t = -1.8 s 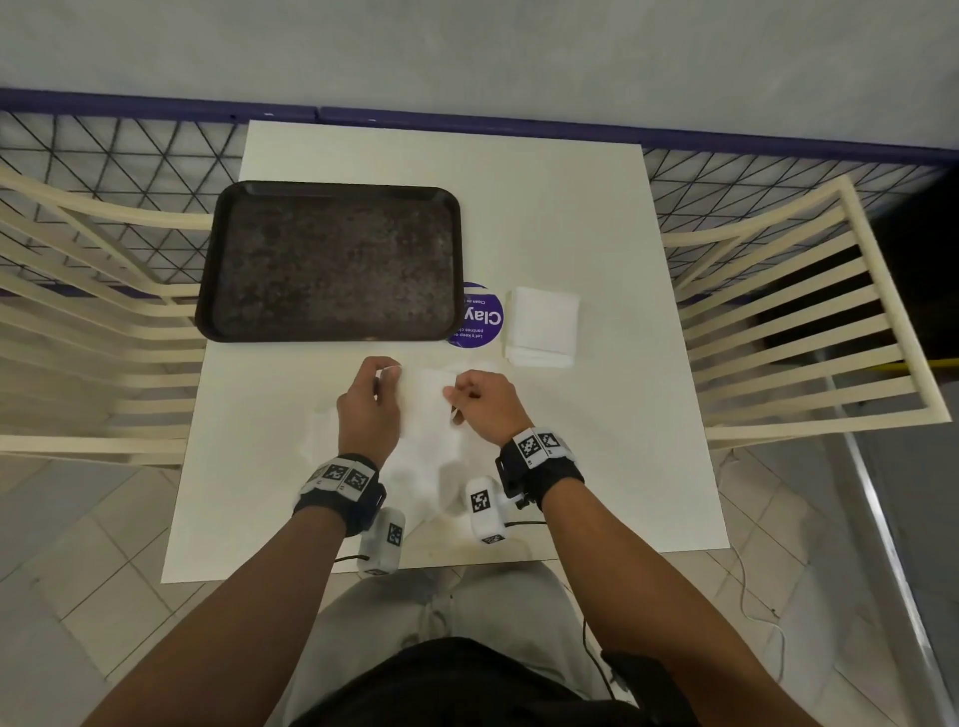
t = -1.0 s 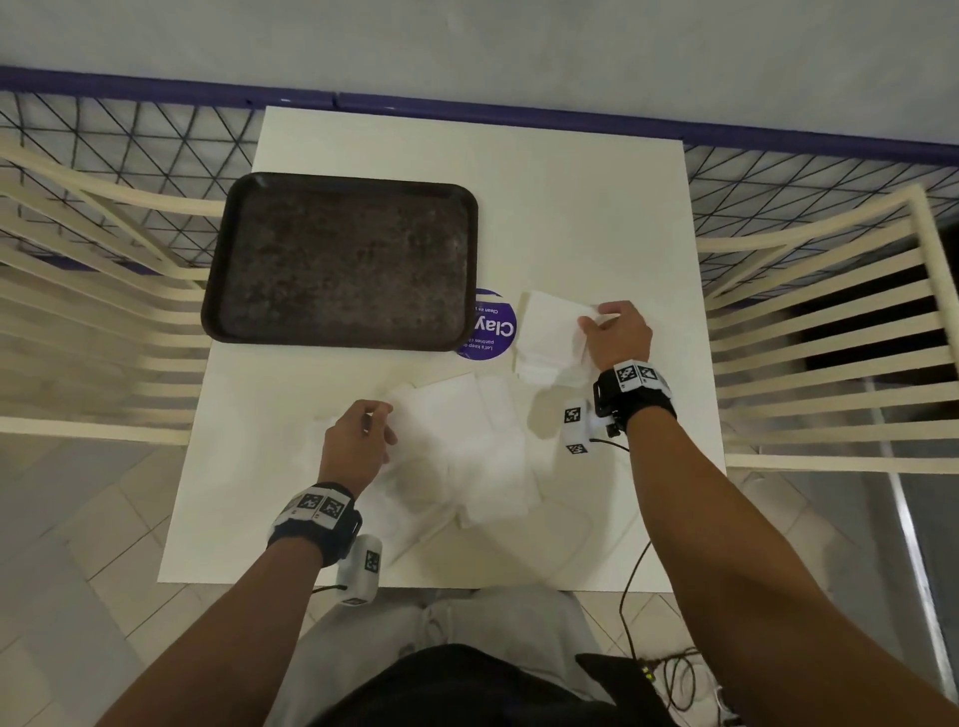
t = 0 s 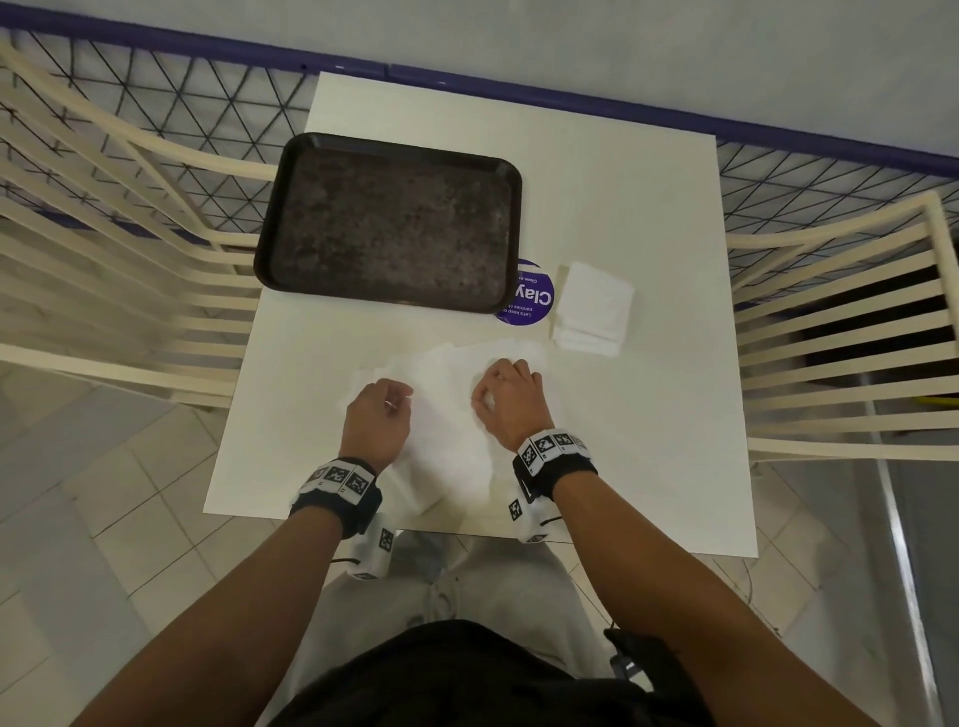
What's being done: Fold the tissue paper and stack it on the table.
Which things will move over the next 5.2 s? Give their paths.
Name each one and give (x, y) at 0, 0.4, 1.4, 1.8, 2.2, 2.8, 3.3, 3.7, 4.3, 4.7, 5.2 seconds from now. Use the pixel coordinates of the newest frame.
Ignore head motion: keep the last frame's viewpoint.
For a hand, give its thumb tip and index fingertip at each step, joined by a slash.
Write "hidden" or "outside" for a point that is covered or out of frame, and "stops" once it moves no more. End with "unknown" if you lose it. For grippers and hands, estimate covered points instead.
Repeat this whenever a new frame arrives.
white tissue sheet: (457, 405) (457, 405) (470, 384) (458, 390) (455, 391) (456, 394) (457, 386) (534, 312) (591, 302) stops
left hand: (401, 399)/(409, 393) (405, 409)/(410, 408) (452, 360)/(452, 386) (432, 375)/(434, 373) (425, 372)/(432, 370) (420, 365)/(434, 363) (427, 352)/(432, 356) (432, 356)/(437, 364) (418, 364)/(424, 370) (418, 366)/(427, 370) (425, 393)/(437, 389)
right hand: (478, 396)/(484, 395) (486, 371)/(482, 334) (500, 367)/(500, 363) (487, 369)/(493, 367) (491, 374)/(492, 367) (491, 376)/(487, 361) (477, 382)/(486, 386) (566, 318)/(572, 314) (614, 309)/(621, 311) (589, 323)/(589, 317) (515, 367)/(520, 372)

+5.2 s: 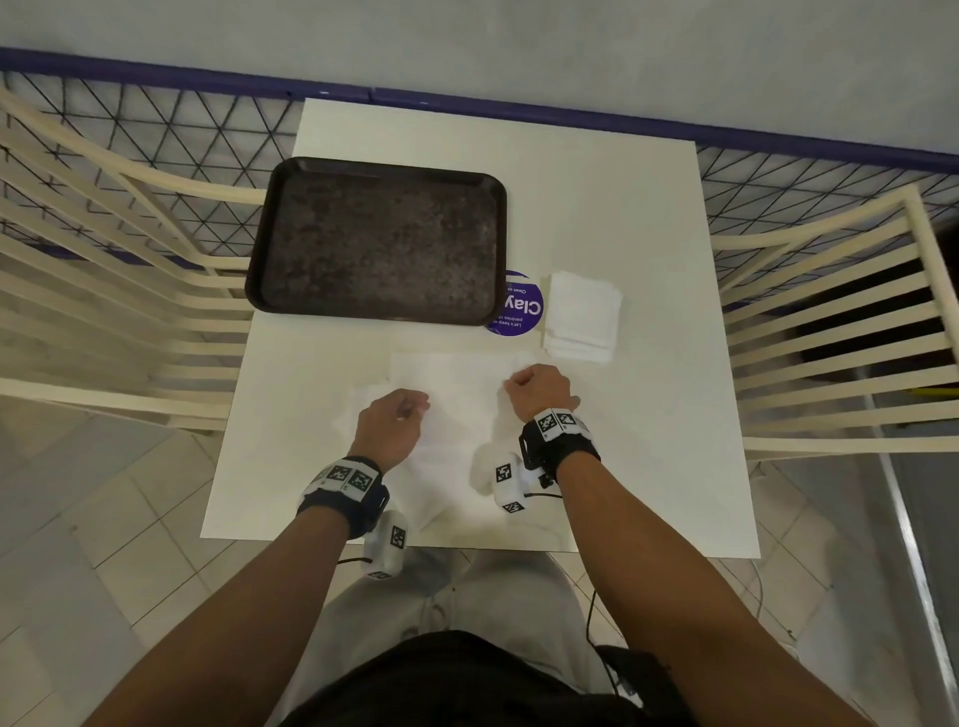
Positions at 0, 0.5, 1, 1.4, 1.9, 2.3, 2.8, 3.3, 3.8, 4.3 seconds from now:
white tissue sheet: (457, 382) (457, 382) (454, 382) (433, 382) (440, 406) (438, 407) (436, 398) (441, 390) (505, 340) (576, 306)
left hand: (418, 407)/(430, 403) (414, 409)/(426, 409) (429, 383)/(434, 385) (416, 384)/(414, 372) (417, 385)/(406, 352) (410, 377)/(416, 376) (403, 369)/(411, 374) (402, 360)/(410, 363) (416, 363)/(422, 362) (421, 377)/(427, 382)
right hand: (507, 377)/(513, 382) (511, 376)/(516, 375) (478, 409)/(476, 401) (469, 387)/(463, 380) (461, 385)/(465, 351) (463, 377)/(459, 370) (453, 363)/(452, 367) (463, 365)/(466, 374) (538, 332)/(541, 330) (606, 301)/(614, 302)

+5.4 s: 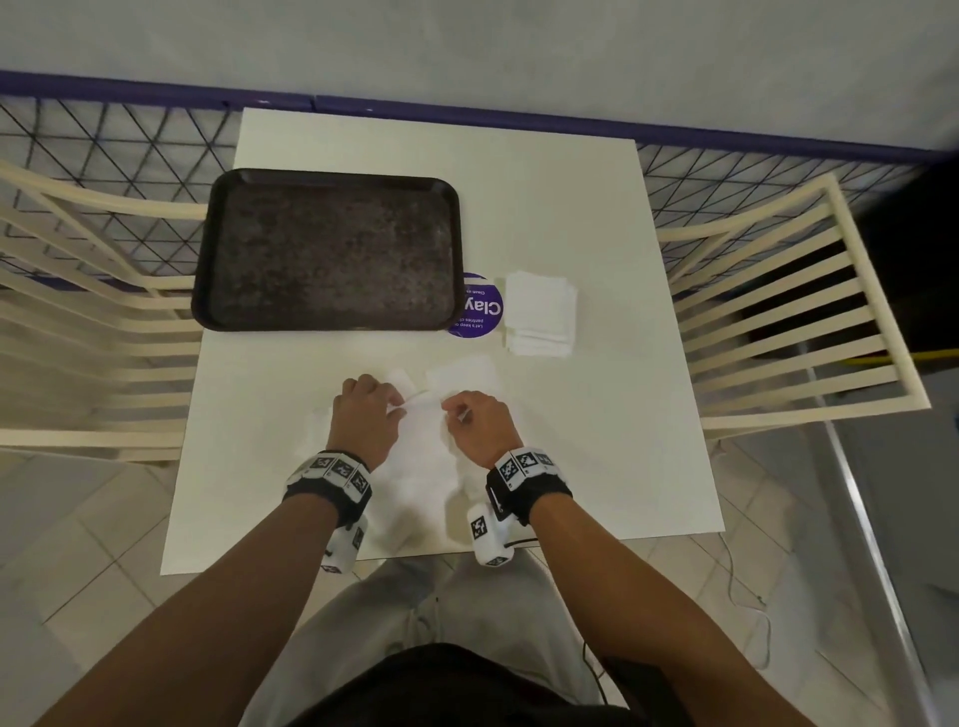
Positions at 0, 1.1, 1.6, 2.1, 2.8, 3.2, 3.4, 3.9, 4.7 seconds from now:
white tissue sheet: (426, 438) (404, 387) (403, 423) (402, 416) (498, 311) (540, 301) stops
left hand: (397, 413)/(393, 408) (368, 393)/(376, 385) (378, 389)/(377, 383) (369, 377)/(377, 379) (403, 377)/(409, 381) (395, 401)/(401, 403) (403, 413)/(403, 401) (404, 421)/(404, 413) (381, 399)/(380, 406)
right hand: (449, 418)/(445, 408) (441, 394)/(435, 388) (418, 384)/(426, 368) (431, 383)/(430, 385) (526, 311)/(538, 322) (558, 293)/(570, 290) (565, 301)/(577, 291) (495, 384)/(489, 374) (475, 398)/(480, 398)

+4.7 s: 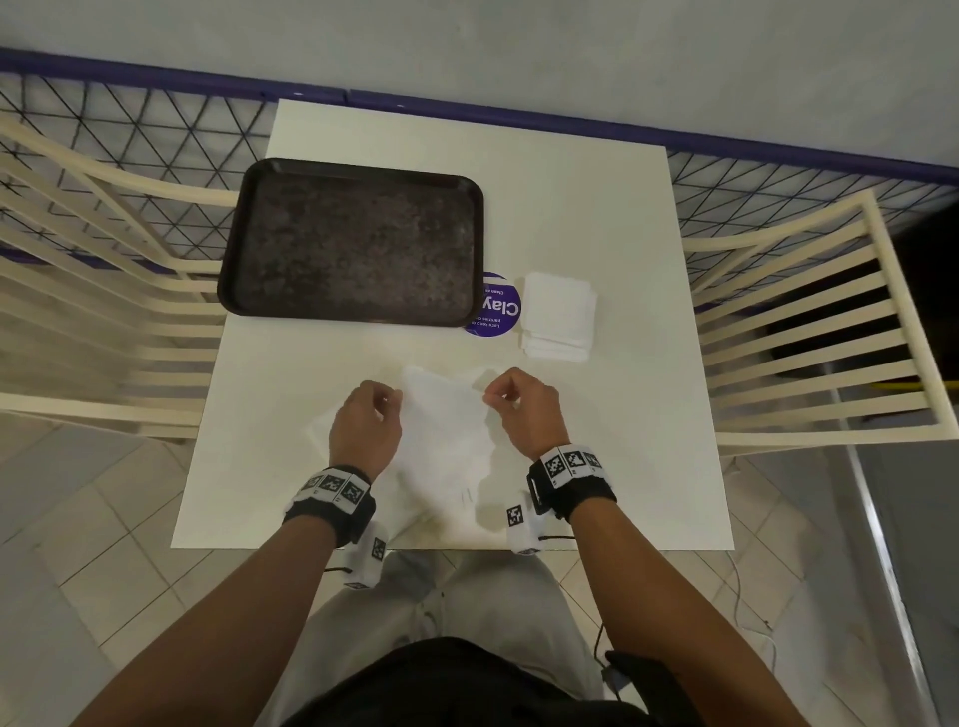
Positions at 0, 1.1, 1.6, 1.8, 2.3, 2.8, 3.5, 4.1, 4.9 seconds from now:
white tissue sheet: (445, 427) (445, 417) (445, 417) (441, 414) (438, 397) (437, 426) (439, 418) (549, 302) (564, 304)
left hand: (394, 391)/(393, 398) (413, 406)/(411, 407) (405, 404)/(404, 407) (400, 402)/(401, 401) (405, 392)/(400, 390) (397, 409)/(415, 397) (415, 380)/(421, 381) (419, 402)/(421, 405) (424, 410)/(420, 415)
right hand: (488, 396)/(492, 397) (474, 413)/(483, 416) (481, 412)/(480, 406) (479, 414)/(475, 400) (465, 406)/(477, 420) (491, 401)/(469, 403) (457, 394)/(461, 389) (575, 298)/(581, 296) (494, 390)/(496, 401)

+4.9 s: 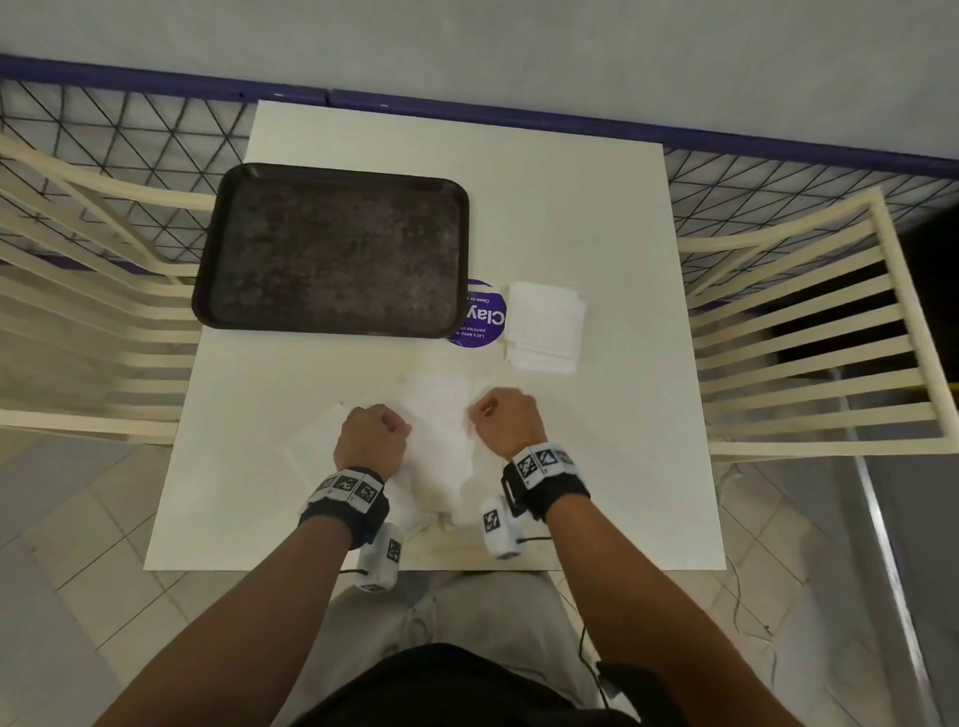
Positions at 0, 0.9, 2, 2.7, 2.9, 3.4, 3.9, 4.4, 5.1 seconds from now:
white tissue sheet: (441, 435) (423, 446) (433, 449) (419, 440) (421, 426) (508, 332) (544, 315) stops
white tissue sheet: hidden hidden hidden hidden hidden (461, 455) (461, 455) (461, 455) (427, 440)
left hand: (405, 425)/(400, 430) (407, 427)/(394, 439) (402, 419)/(402, 410) (385, 399)/(390, 398) (381, 392)/(385, 389) (399, 415)/(406, 419) (406, 434)/(405, 433) (400, 438)/(405, 439) (413, 413)/(420, 444)
right hand: (476, 405)/(479, 416) (454, 425)/(458, 421) (457, 416)/(454, 400) (450, 401)/(448, 405) (436, 408)/(448, 410) (540, 331)/(542, 327) (569, 326)/(583, 314) (454, 443)/(458, 431) (461, 417)/(466, 420)

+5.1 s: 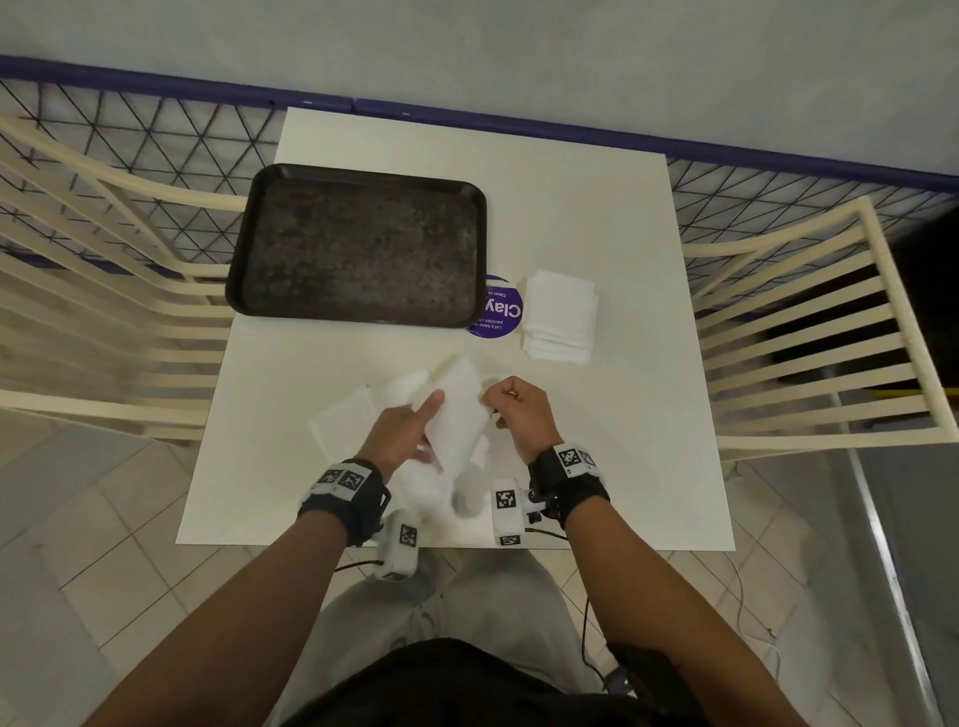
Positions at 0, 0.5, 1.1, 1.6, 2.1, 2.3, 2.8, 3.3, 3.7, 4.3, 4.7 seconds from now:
white tissue sheet: (456, 415) (449, 410) (443, 387) (450, 394) (440, 405) (442, 404) (442, 411) (446, 409) (450, 390) (562, 304) (562, 299)
left hand: (440, 393)/(444, 425) (420, 394)/(431, 392) (412, 386)/(428, 379) (405, 370)/(421, 396) (406, 379)/(414, 373) (416, 383)/(414, 368) (412, 386)/(413, 383) (412, 381)/(407, 383) (412, 366)/(406, 370) (417, 410)/(417, 408) (444, 429)/(441, 426)
right hand: (484, 399)/(490, 400) (475, 394)/(476, 396) (485, 398)/(477, 387) (481, 361)/(475, 386) (467, 384)/(464, 384) (456, 377)/(464, 360) (472, 372)/(469, 372) (471, 365)/(470, 370) (468, 380)/(476, 388) (577, 298)/(590, 302) (554, 351)/(558, 335)

